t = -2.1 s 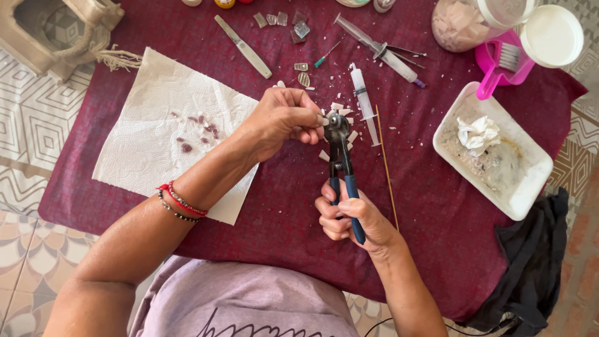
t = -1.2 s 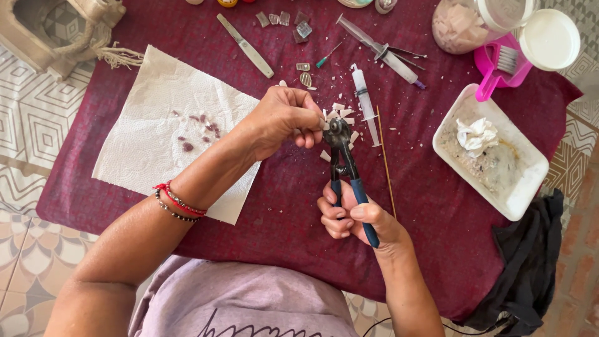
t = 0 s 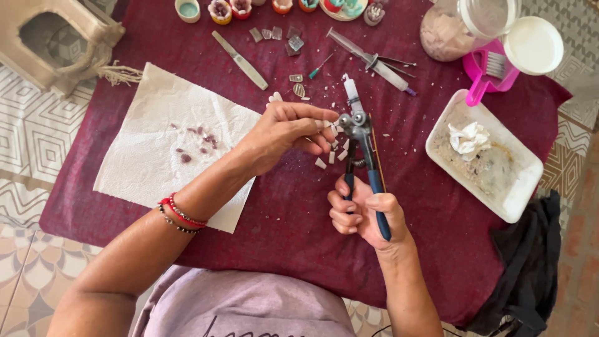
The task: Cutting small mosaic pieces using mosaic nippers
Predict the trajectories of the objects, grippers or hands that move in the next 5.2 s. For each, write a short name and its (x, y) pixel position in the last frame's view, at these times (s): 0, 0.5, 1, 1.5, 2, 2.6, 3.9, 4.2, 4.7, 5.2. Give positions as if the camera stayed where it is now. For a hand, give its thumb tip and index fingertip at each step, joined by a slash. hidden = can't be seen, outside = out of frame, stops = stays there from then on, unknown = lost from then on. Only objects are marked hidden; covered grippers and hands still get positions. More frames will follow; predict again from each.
blue-handled mosaic nippers: (362, 158) (361, 157) (362, 157) (350, 163) (343, 167) stops
small pale mosaic piece: (325, 124) (312, 111) (313, 112) (327, 129) stops
left hand: (322, 127)/(336, 116) (312, 117)/(325, 100) (317, 116)/(325, 101) (323, 130)/(326, 115) (324, 136)/(326, 127) stops
right hand: (368, 206)/(341, 191) (369, 204)/(340, 190) (367, 205)/(340, 189) (355, 215)/(332, 195) (349, 220)/(327, 201) (346, 220)/(329, 202) (346, 219)/(331, 204) (357, 216)/(332, 203) (354, 219)/(327, 204) (349, 220)/(326, 205)

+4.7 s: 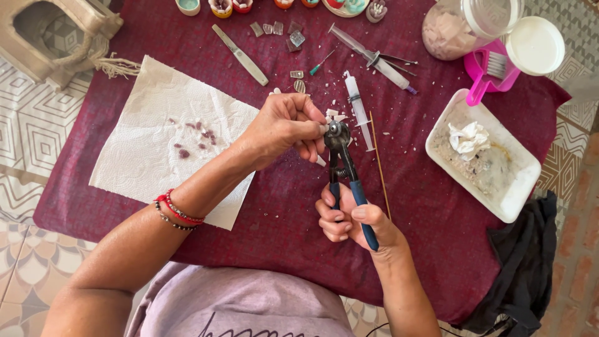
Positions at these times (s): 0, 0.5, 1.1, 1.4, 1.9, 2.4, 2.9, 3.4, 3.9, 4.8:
blue-handled mosaic nippers: (342, 166) (340, 166) (342, 167) (342, 167) (341, 168) (343, 168) (356, 159) (353, 159) (348, 162) (338, 164)
left hand: (322, 133)/(325, 123) (323, 131)/(326, 123) (320, 134)/(324, 125) (319, 135)/(323, 126) (318, 134)/(323, 127) (318, 136)/(321, 128) (326, 123)/(338, 114) (328, 120)/(331, 115) (329, 132)/(331, 123) (320, 135)/(323, 124)
right hand: (353, 218)/(326, 202) (348, 219)/(325, 203) (360, 218)/(331, 204) (358, 223)/(328, 205) (355, 221)/(330, 206) (344, 218)/(337, 207) (374, 205)/(339, 194) (366, 206)/(336, 193) (357, 210)/(330, 194) (343, 212)/(326, 199)

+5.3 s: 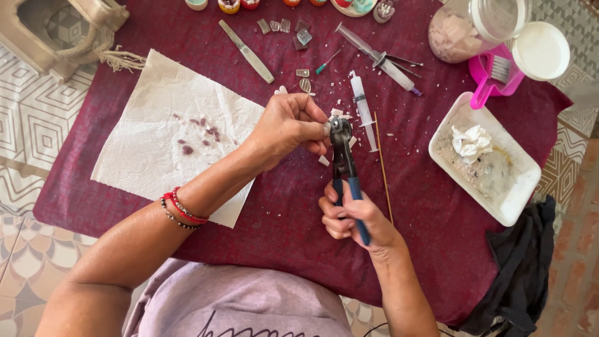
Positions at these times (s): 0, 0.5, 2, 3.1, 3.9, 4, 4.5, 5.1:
left hand: (326, 132)/(329, 122) (325, 133)/(328, 122) (326, 136)/(328, 124) (324, 137)/(328, 126) (332, 136)/(339, 119) (332, 131)/(339, 118) (319, 122)/(337, 112) (328, 128)/(334, 122)
right hand: (344, 206)/(332, 197) (348, 213)/(327, 199) (351, 214)/(326, 199) (340, 221)/(322, 202) (359, 217)/(332, 198) (359, 215)/(332, 196) (360, 212)/(332, 193) (353, 216)/(330, 195)

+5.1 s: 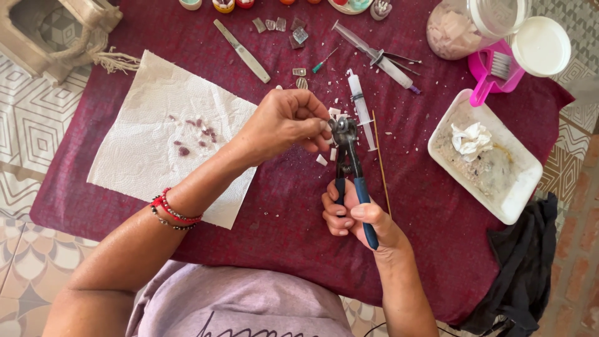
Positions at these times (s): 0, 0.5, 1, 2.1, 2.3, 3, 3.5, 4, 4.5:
right hand: (352, 215)/(329, 195) (347, 218)/(327, 198) (343, 216)/(327, 200) (340, 216)/(326, 201) (339, 215)/(328, 201) (345, 213)/(328, 200) stops

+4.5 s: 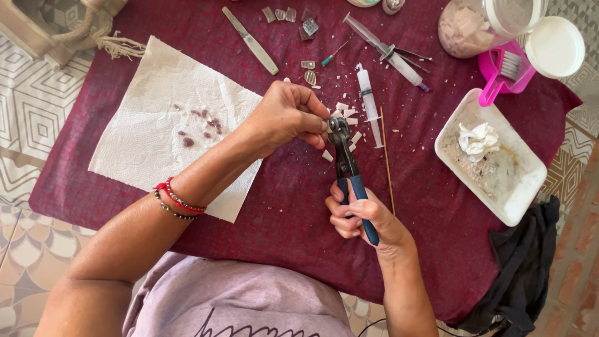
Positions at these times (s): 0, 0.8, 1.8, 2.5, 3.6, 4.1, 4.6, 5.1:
blue-handled mosaic nippers: (345, 161) (366, 162) (356, 159) (346, 164) stops
small pale mosaic piece: (328, 125) (336, 116) (336, 122) (327, 127) stops
right hand: (350, 208)/(336, 197) (353, 222)/(339, 192) (353, 213)/(338, 191) (350, 218)/(332, 197) (343, 217)/(329, 199) (339, 215)/(331, 200) (344, 212)/(333, 197) (346, 214)/(332, 199)

